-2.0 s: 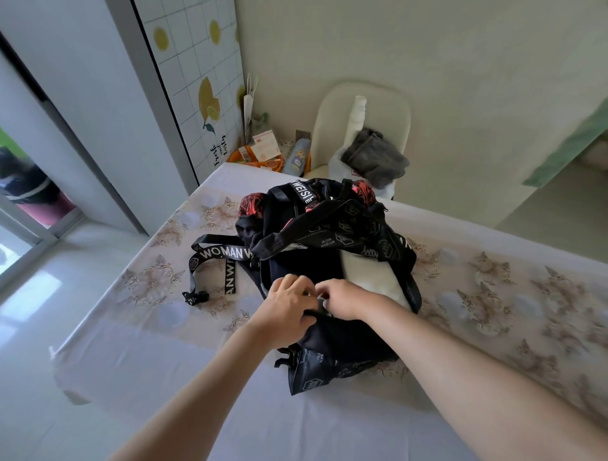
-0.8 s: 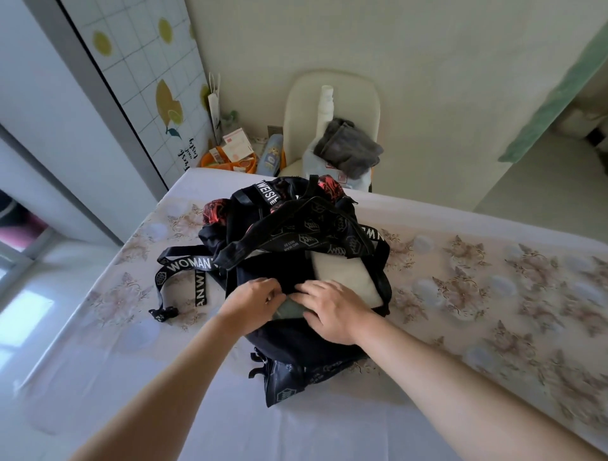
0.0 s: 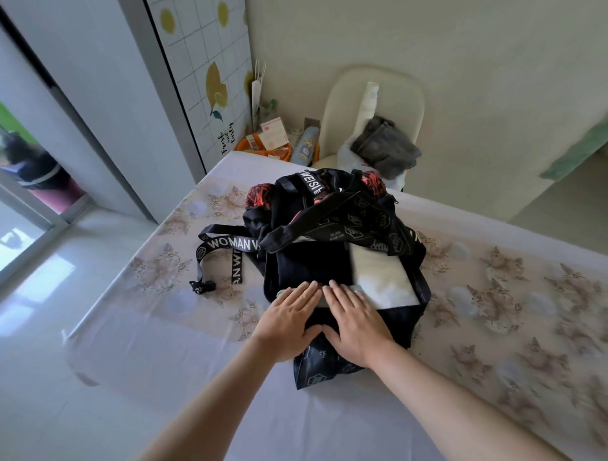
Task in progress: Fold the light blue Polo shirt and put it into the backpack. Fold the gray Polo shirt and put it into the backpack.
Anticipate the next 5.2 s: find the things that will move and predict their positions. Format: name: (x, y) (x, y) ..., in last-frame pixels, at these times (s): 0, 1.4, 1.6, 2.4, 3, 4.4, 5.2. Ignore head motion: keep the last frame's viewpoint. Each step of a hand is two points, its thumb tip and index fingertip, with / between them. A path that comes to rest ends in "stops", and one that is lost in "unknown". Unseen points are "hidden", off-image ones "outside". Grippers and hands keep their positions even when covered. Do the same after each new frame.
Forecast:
left hand: (322, 323)/(320, 286) outside outside unknown
right hand: (321, 323)/(328, 287) outside outside unknown

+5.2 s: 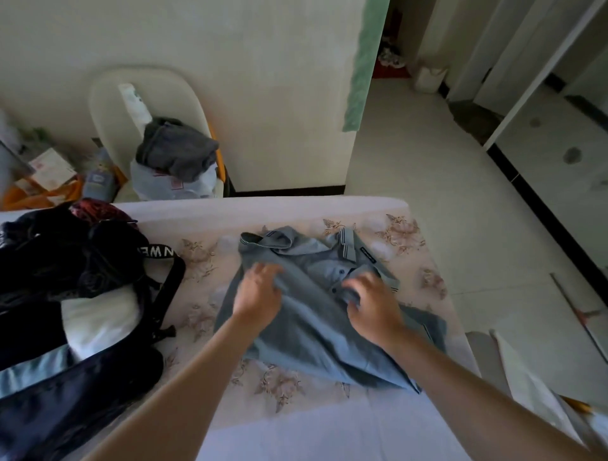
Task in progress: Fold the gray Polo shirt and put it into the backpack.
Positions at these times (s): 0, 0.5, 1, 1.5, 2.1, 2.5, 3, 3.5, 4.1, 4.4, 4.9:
gray-blue polo shirt with striped collar: (318, 314) (315, 317) (319, 365) (307, 336) (319, 340) (305, 343) (294, 340) (289, 346) (289, 336) (291, 320) (294, 312)
left hand: (276, 288)/(282, 267) (274, 357)/(281, 353) (292, 291)/(300, 269) (250, 245)/(253, 248) (298, 311)/(296, 283) (221, 308)/(221, 277) (192, 302)/(198, 276) (255, 374)/(254, 353) (250, 365)/(253, 368) (264, 328)/(276, 326) (272, 402)/(268, 379)
right hand: (352, 299)/(342, 285) (345, 343)/(331, 338) (380, 309)/(380, 296) (344, 249)/(344, 242) (349, 319)/(352, 294) (275, 319)/(270, 291) (276, 315)/(272, 284) (322, 398)/(317, 353) (362, 363)/(354, 361) (340, 325)/(332, 322) (319, 377)/(312, 341)

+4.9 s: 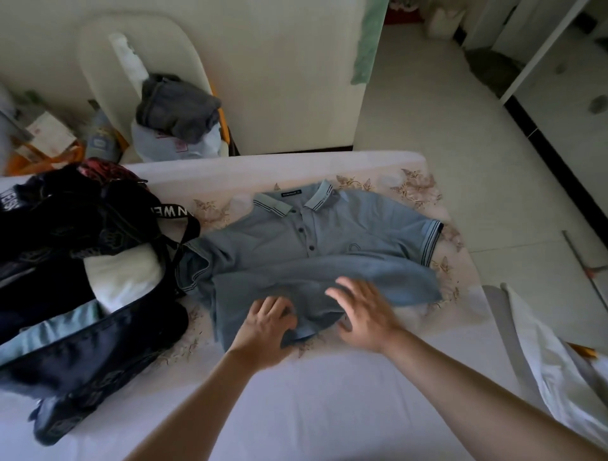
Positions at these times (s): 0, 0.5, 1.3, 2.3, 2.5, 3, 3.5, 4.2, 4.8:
gray-blue polo shirt with striped collar: (313, 266) (309, 273) (301, 274) (291, 263) (291, 265) (289, 325) (298, 323) (327, 321) (316, 316)
left hand: (295, 349)/(290, 329) (262, 311)/(265, 314) (250, 209)/(241, 189) (223, 322)/(223, 306) (236, 332)/(247, 320) (235, 380)/(233, 381) (344, 346)/(362, 321) (340, 269)/(346, 251) (347, 288)/(350, 263)
right hand: (340, 326)/(331, 293) (329, 323)/(320, 318) (360, 231)/(348, 177) (346, 335)/(326, 306) (354, 310)/(338, 303) (335, 373)/(328, 366) (427, 354)/(424, 350) (402, 291)/(410, 293) (415, 301)/(426, 318)

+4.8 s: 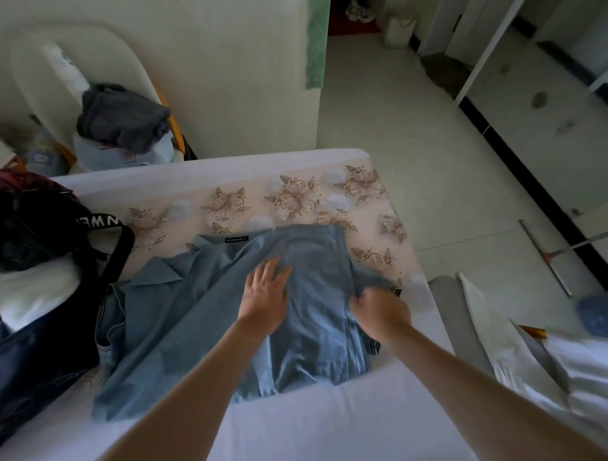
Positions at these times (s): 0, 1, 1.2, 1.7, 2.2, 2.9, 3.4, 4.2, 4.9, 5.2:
gray-blue polo shirt with striped collar: (252, 318) (263, 335) (261, 338) (243, 344) (247, 334) (246, 331) (246, 328) (265, 312) (297, 298) (304, 313)
left hand: (284, 287)/(288, 261) (217, 401)/(219, 373) (153, 425)/(152, 391) (144, 349)/(157, 344) (176, 272)/(179, 267) (189, 301)/(185, 271) (261, 413)/(271, 342) (369, 286)/(378, 263) (406, 266)/(423, 275) (393, 255)/(409, 260)
right hand: (353, 294)/(365, 310) (321, 397)/(311, 373) (265, 406)/(248, 372) (228, 339)/(224, 323) (238, 269)/(236, 249) (247, 288)/(251, 258) (327, 365)/(341, 326) (410, 295)/(413, 296) (402, 304)/(411, 309) (416, 294)/(423, 291)

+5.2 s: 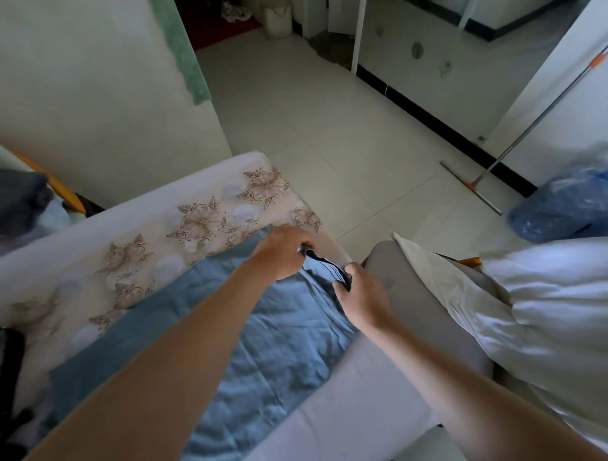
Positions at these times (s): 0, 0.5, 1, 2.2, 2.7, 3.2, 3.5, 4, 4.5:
gray-blue polo shirt with striped collar: (228, 347) (184, 369) (204, 355) (168, 409) (166, 398) (153, 399) (145, 415) (131, 433) (135, 426)
left hand: (301, 251)/(317, 250) (248, 311)/(276, 286) (270, 268)/(304, 251) (167, 328)/(171, 301) (198, 326)/(206, 306) (218, 425)/(204, 370) outside/(144, 441) outside outside
right hand: (337, 279)/(344, 274) (291, 321)/(291, 319) (297, 315)/(305, 299) (224, 383)/(216, 347) (210, 399)/(212, 349) (221, 428)/(210, 358) (185, 447)/(162, 393) outside (46, 441)/(10, 447)

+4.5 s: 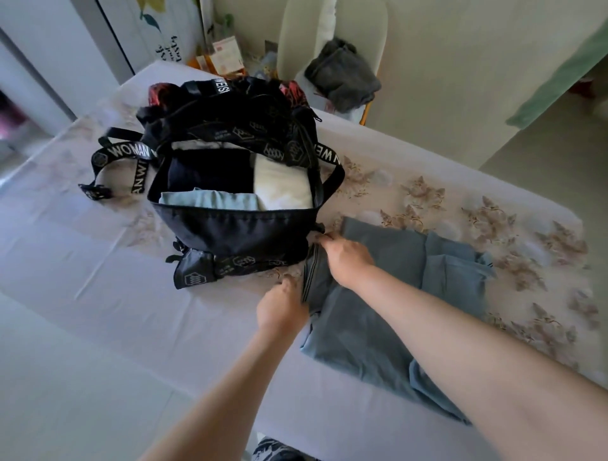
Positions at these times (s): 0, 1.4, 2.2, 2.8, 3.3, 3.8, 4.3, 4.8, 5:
gray-blue polo shirt with striped collar: (394, 309) (421, 319) (447, 320) (436, 330) (444, 328) (440, 386) (443, 376) (446, 379) (435, 373)
left hand: (299, 300)/(288, 288) (353, 313)/(350, 309) (429, 377)/(427, 341) (379, 387)/(388, 389) (414, 385)/(418, 374) (408, 301)/(418, 290) (420, 284)/(424, 279) (443, 292)/(446, 281) (423, 320)/(424, 303)
right hand: (339, 257)/(317, 238) (405, 266)/(392, 267) (471, 340)/(481, 328) (457, 400)/(465, 371) (468, 400)/(451, 390) (457, 330)/(468, 321) (477, 330)/(470, 316) (478, 322)/(468, 299) (438, 349)/(448, 318)

